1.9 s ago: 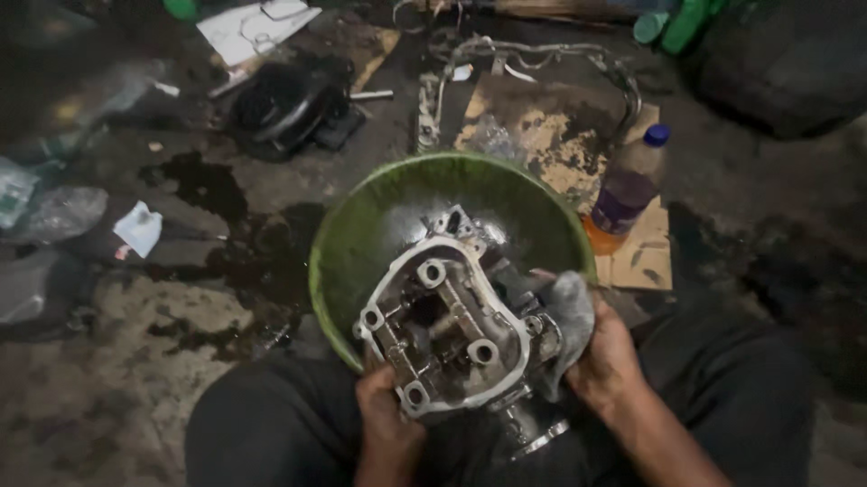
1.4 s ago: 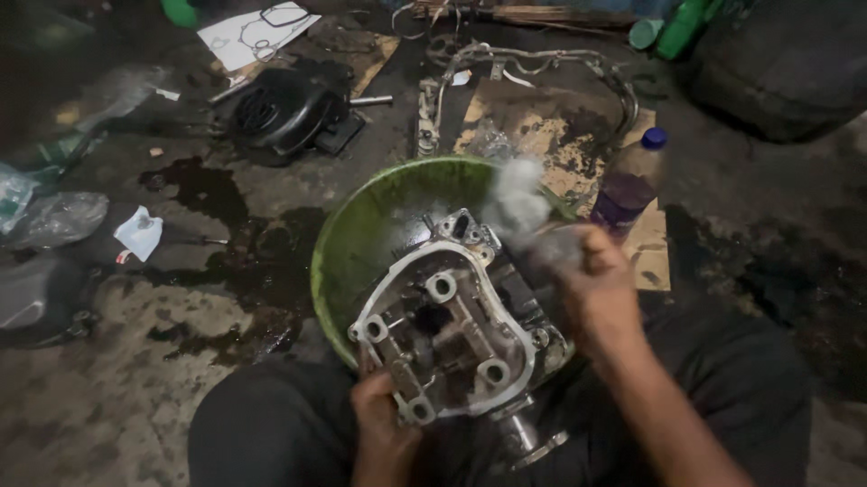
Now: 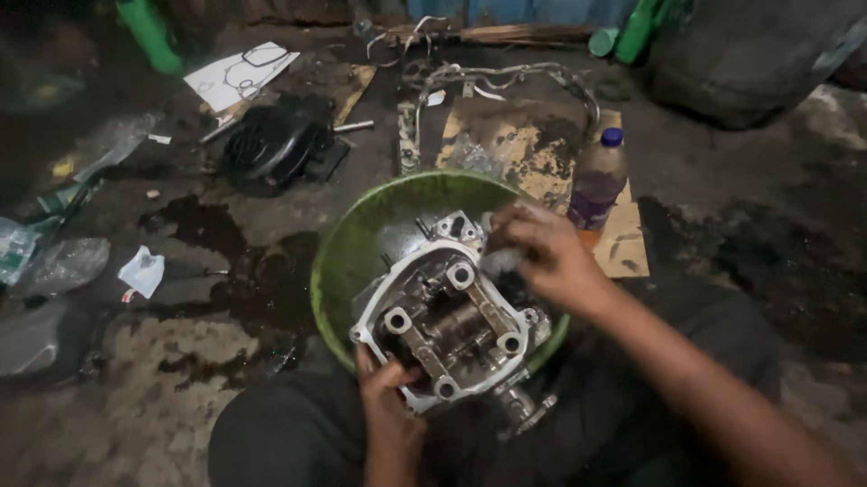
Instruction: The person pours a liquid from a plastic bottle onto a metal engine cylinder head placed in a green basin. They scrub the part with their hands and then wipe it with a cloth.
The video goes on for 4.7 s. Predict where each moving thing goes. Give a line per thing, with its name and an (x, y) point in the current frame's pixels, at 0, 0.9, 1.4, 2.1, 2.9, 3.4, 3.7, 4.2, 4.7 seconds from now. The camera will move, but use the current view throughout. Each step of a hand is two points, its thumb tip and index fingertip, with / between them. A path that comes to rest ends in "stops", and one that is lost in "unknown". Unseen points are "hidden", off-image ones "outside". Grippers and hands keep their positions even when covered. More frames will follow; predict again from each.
metal engine cylinder head: (447, 322) (436, 326) (447, 342) (447, 345) (460, 342) (462, 345) (452, 332) (422, 318) (419, 323)
grey wiping cloth: (512, 241) (489, 248) (499, 241) (512, 237) (515, 255) (527, 254) (539, 236) (524, 195) (404, 230)
left hand: (406, 387)/(375, 330) (390, 376)/(354, 301) (389, 381)/(364, 298) (398, 383)/(364, 297) (410, 386)/(371, 297) (409, 382)/(376, 296) (407, 386)/(374, 314) (394, 383)/(365, 335) (389, 379)/(361, 316)
right hand: (515, 262)/(497, 246) (494, 271)/(477, 233) (494, 245)/(486, 243) (492, 233)/(491, 245) (481, 266)/(497, 257) (489, 257)/(507, 258) (543, 179)/(519, 205) (524, 173)/(526, 132) (453, 247)/(413, 222)

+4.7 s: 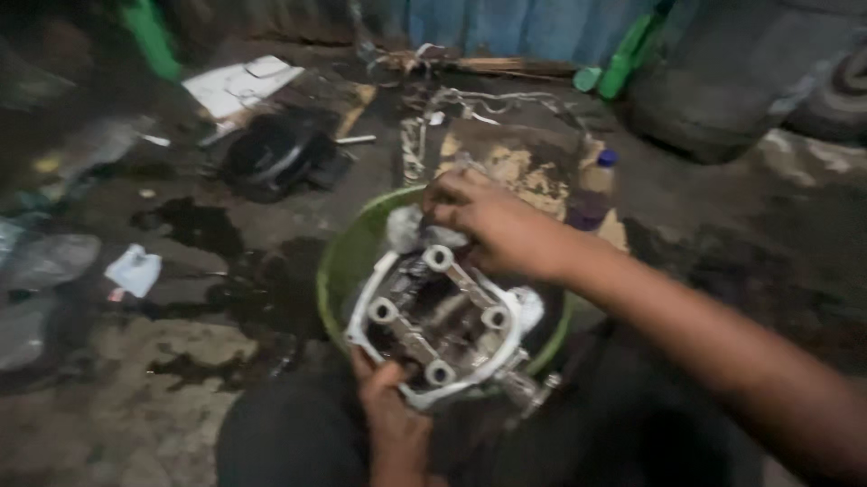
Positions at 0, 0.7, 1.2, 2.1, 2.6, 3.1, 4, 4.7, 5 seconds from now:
metal engine cylinder head: (433, 319) (388, 303) (386, 309) (389, 306) (391, 293) (412, 317) (421, 328) (477, 309) (484, 345)
grey wiping cloth: (427, 227) (478, 334) (487, 290) (454, 362) (438, 341) (674, 327) (534, 278) (540, 393) (575, 374)
left hand: (406, 372)/(376, 314) (371, 369)/(326, 322) (381, 370)/(320, 336) (379, 359)/(319, 341) (366, 355)/(337, 338) (393, 369)/(328, 335) (405, 377)/(338, 326) (446, 354)/(385, 296) (416, 360)/(421, 338)
right hand: (471, 244)/(436, 220) (513, 337)/(499, 318) (462, 354)/(462, 336) (482, 401)/(481, 382) (428, 428)/(430, 398) (629, 280)/(617, 270) (621, 278)/(604, 274) (559, 332)/(536, 321) (575, 317)/(552, 314)

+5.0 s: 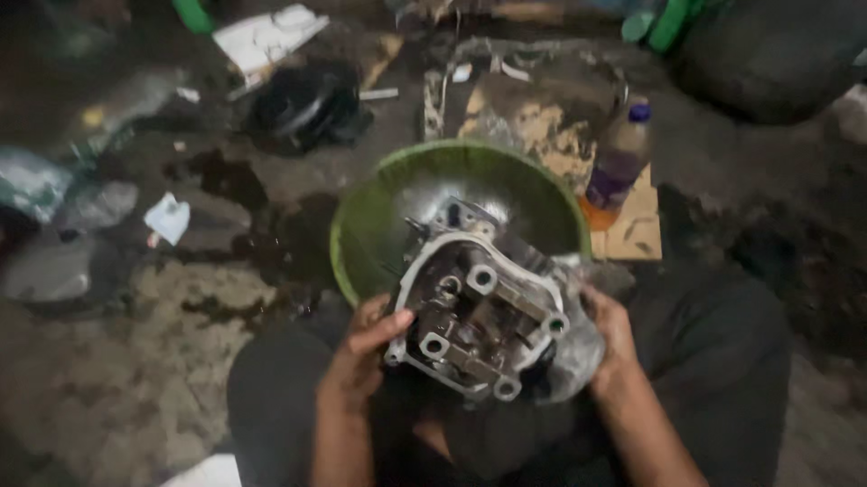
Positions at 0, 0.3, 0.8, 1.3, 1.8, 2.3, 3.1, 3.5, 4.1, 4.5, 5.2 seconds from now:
metal engine cylinder head: (481, 308) (501, 327) (521, 322) (508, 317) (432, 264) (388, 255) (396, 267) (389, 267) (387, 264) (385, 267) (396, 271)
grey wiping cloth: (576, 345) (602, 332) (623, 291) (614, 271) (541, 306) (514, 279) (460, 326) (471, 317) (470, 328) (486, 316) (492, 266)
left hand: (403, 316)/(416, 297) (433, 333)/(447, 308) (423, 301)/(479, 293) (425, 303)/(466, 294) (382, 302)/(407, 282) (346, 305)/(370, 278) (348, 304)/(367, 284) (343, 302)/(366, 274) (346, 304)/(369, 277) (344, 305)/(367, 281) (342, 309)/(371, 287)
right hand: (582, 287)/(559, 283) (604, 285)/(580, 282) (635, 239)/(601, 225) (643, 214)/(616, 205) (521, 328)/(534, 301) (523, 296)/(514, 286) (458, 377)/(437, 350) (446, 361)/(441, 350) (480, 332)/(477, 315) (497, 310)/(501, 308) (514, 272)/(507, 270)

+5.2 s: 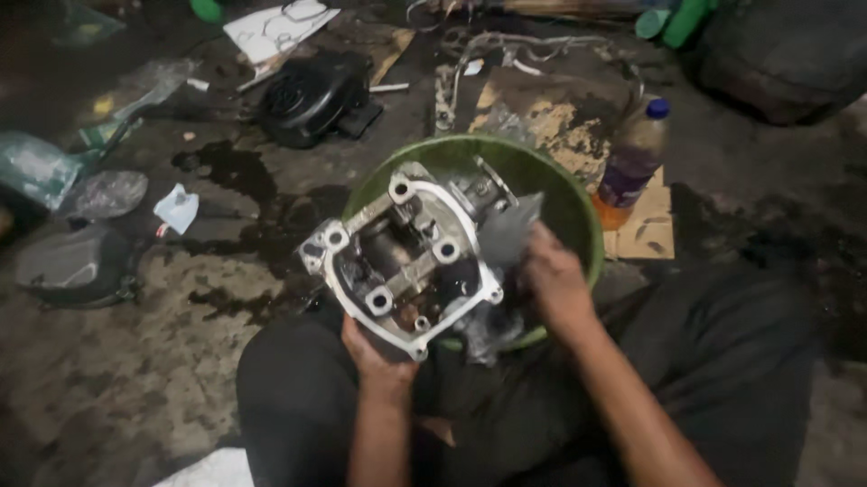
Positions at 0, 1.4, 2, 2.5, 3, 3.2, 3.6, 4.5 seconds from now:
metal engine cylinder head: (406, 260) (424, 248) (376, 250) (390, 252) (430, 256) (412, 251) (399, 241) (400, 259)
grey wiping cloth: (504, 257) (378, 279) (404, 311) (373, 312) (292, 260) (301, 257) (407, 333) (423, 194)
left hand: (351, 297)/(381, 275) (370, 313)/(394, 298) (340, 291)/(362, 273) (349, 293)/(369, 274) (382, 277)/(362, 253) (386, 292)/(361, 267) (361, 301)/(376, 281) (360, 283)/(381, 261)
right hand: (527, 264)/(520, 262) (350, 337)/(356, 290) (406, 359)/(392, 318) (391, 349)/(381, 331) (319, 274)/(308, 260) (336, 318)/(318, 275) (458, 267)/(443, 259) (439, 220)/(431, 208)

